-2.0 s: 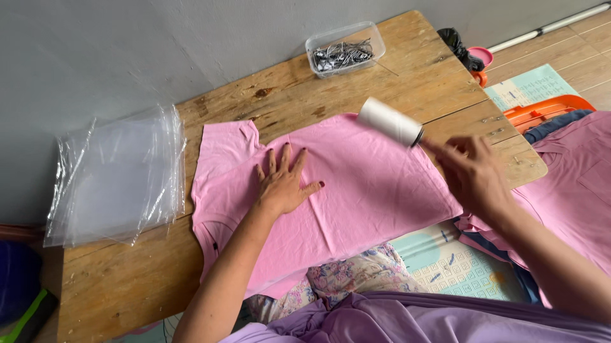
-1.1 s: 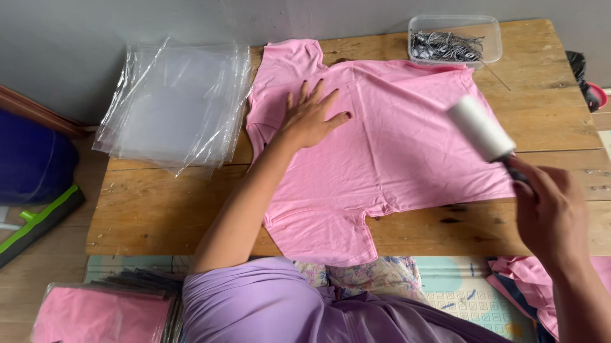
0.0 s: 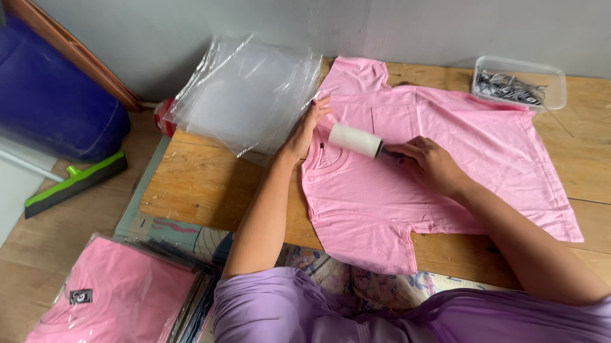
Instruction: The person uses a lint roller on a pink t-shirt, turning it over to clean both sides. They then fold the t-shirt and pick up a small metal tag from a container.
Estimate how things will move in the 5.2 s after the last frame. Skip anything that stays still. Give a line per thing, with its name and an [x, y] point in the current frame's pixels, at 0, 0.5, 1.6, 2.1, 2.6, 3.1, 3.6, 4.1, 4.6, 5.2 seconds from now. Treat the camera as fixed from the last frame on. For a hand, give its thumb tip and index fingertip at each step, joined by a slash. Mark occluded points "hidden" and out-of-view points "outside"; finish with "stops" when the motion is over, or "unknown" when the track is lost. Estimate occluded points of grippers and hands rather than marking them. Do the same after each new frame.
white lint roller with dark handle: [358, 142] [334, 193] [369, 238] [384, 221] [575, 183] outside outside [483, 107] [505, 83] outside
pink t-shirt: [420, 162] [420, 162] [417, 150] [419, 153] [428, 184] [443, 194] [443, 194] [419, 205] [425, 197] [430, 119]
left hand: [314, 101]/[331, 97] [314, 107]/[333, 101] [369, 149]/[370, 127] [360, 161]/[364, 129] [369, 233]/[387, 184] [383, 237]/[390, 191] [384, 256]/[385, 215] [339, 111]/[338, 106] [345, 75]/[340, 67] [314, 168]/[291, 126]
right hand: [400, 162]/[388, 149] [389, 198]/[366, 190] [422, 220]/[396, 217] [447, 223]/[424, 215] [581, 243]/[583, 221] outside outside [509, 144]/[512, 138] [540, 125]/[547, 123] outside

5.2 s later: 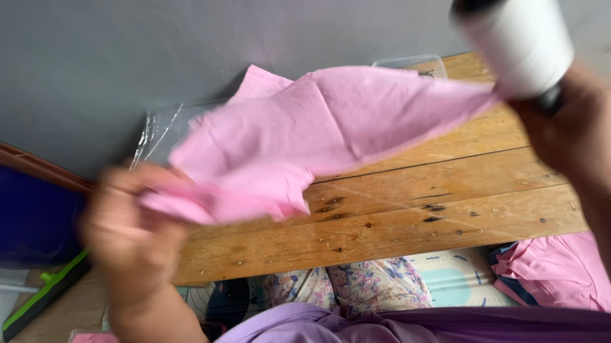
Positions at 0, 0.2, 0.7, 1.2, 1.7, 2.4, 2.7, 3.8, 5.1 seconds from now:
white lint roller with dark handle: [517, 43] [435, 146] [348, 163] [311, 117] [283, 102] [272, 129] [281, 95] [271, 120] [273, 213]
pink t-shirt: [320, 133] [334, 172] [353, 180] stops
left hand: [196, 208]/[170, 182] [266, 260]/[265, 256] [305, 184]/[291, 160] [321, 182]/[297, 148] [306, 175]/[286, 156] [261, 160]/[250, 153] [253, 164]/[252, 162] [229, 154]/[235, 155] [241, 141]/[255, 137]
right hand: [501, 96]/[517, 79] [462, 179]/[470, 169] [394, 183]/[382, 164] [349, 136]/[339, 122] [319, 117]/[313, 108] [308, 125]/[295, 118] [314, 113]/[303, 102] [304, 129]/[292, 122] [320, 215]/[311, 211]

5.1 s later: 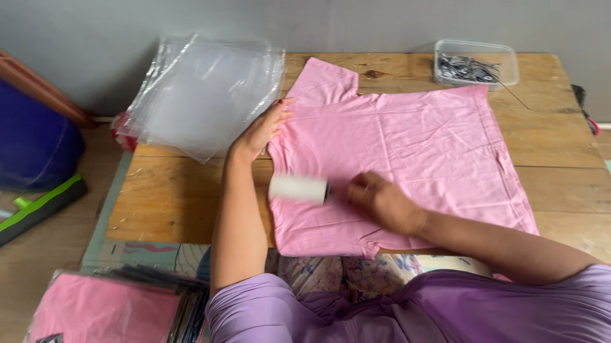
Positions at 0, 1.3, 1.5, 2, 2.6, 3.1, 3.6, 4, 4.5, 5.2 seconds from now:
white lint roller with dark handle: [302, 189] [325, 97] [326, 96] [369, 127] [332, 203] [409, 105] [381, 197] [432, 162] [412, 210] [435, 220]
left hand: [282, 101]/[292, 99] [284, 90]/[284, 74] [280, 90]/[279, 75] [309, 103]/[309, 94] [304, 102]/[310, 96] [344, 147]/[341, 128] [346, 155]/[341, 133] [372, 200]/[367, 162] [350, 213]/[335, 174] [346, 216]/[333, 177]
right hand: [354, 201]/[345, 195] [364, 120]/[351, 108] [363, 118]/[353, 107] [409, 147]/[399, 134] [384, 216]/[378, 213] [443, 136]/[435, 122] [426, 241]/[426, 221] [474, 200]/[465, 182] [467, 239]/[454, 222] [479, 258]/[471, 238]

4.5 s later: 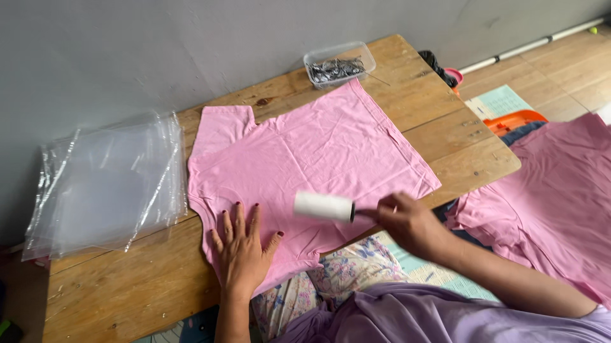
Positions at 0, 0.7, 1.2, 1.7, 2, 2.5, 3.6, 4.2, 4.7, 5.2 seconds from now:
white lint roller with dark handle: [327, 208] [349, 207] [353, 216] [425, 150] [364, 225] [376, 212] [415, 118] [356, 107] [275, 111] [270, 116]
pink t-shirt: [301, 179] [301, 179] [301, 179] [301, 179] [301, 179] [301, 179] [301, 179] [301, 179] [301, 179] [302, 200]
left hand: [281, 233]/[256, 203] [280, 236]/[256, 207] [281, 237]/[262, 210] [301, 247]/[273, 211] [309, 257]/[273, 211] [308, 254]/[273, 209] [286, 232]/[269, 204] [267, 183]/[243, 155] [262, 201]/[239, 162] [259, 206]/[239, 164]
right hand: [378, 212]/[362, 203] [396, 223]/[381, 210] [410, 238]/[393, 224] [450, 193]/[444, 177] [413, 260]/[397, 241] [428, 250]/[414, 230] [433, 153]/[426, 140] [383, 134]/[373, 124] [309, 130]/[298, 124] [307, 135]/[296, 126]

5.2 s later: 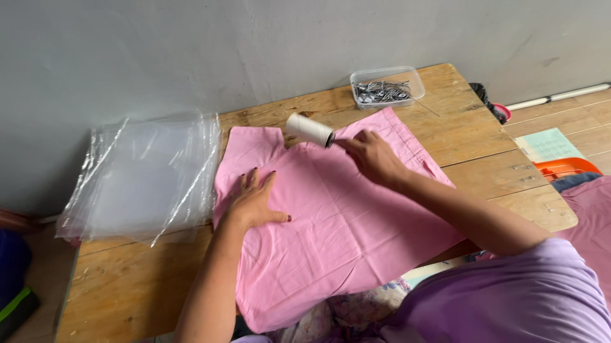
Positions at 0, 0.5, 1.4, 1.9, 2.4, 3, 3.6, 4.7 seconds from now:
white lint roller with dark handle: [312, 131] [342, 136] [391, 120] [383, 134] [397, 126] [409, 161] [427, 173] [364, 206]
pink t-shirt: [334, 219] [329, 224] [323, 222] [323, 222] [323, 222] [323, 222] [336, 180] [335, 185]
left hand: [289, 219]/[274, 173] [277, 234]/[269, 185] [288, 241]/[265, 201] [287, 240]/[264, 202] [315, 232]/[295, 198] [343, 209]/[321, 178] [352, 148]/[334, 122] [297, 224]/[276, 174]
right hand: [347, 154]/[337, 144] [379, 163]/[369, 154] [422, 146]/[412, 135] [418, 166]/[410, 159] [424, 156]/[416, 146] [448, 196]/[439, 188] [464, 214]/[454, 193] [412, 236]/[398, 223]

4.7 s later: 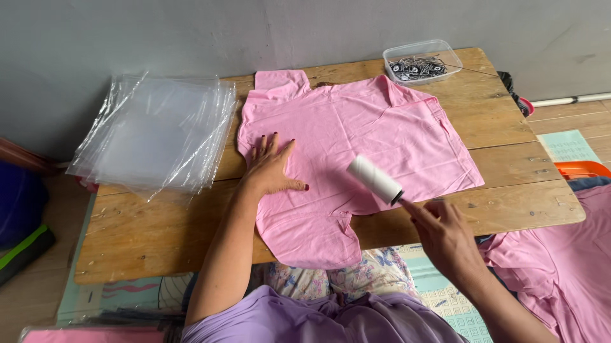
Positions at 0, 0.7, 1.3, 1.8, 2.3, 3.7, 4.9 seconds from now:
white lint roller with dark handle: [376, 181] [365, 146] [360, 71] [324, 98] [315, 254] [324, 236] [271, 214]
pink t-shirt: [348, 157] [348, 157] [326, 156] [318, 159] [318, 159] [320, 151] [311, 153]
left hand: [308, 191]/[292, 141] [308, 190]/[293, 140] [268, 131]/[264, 116] [246, 122]/[256, 109] [239, 124]/[254, 113] [296, 158]/[298, 142] [230, 125]/[258, 120]
right hand: [420, 215]/[408, 200] [400, 172]/[389, 157] [393, 99]/[380, 89] [372, 125]/[359, 109] [352, 218]/[330, 226] [362, 208]/[343, 213] [324, 214]/[304, 205]

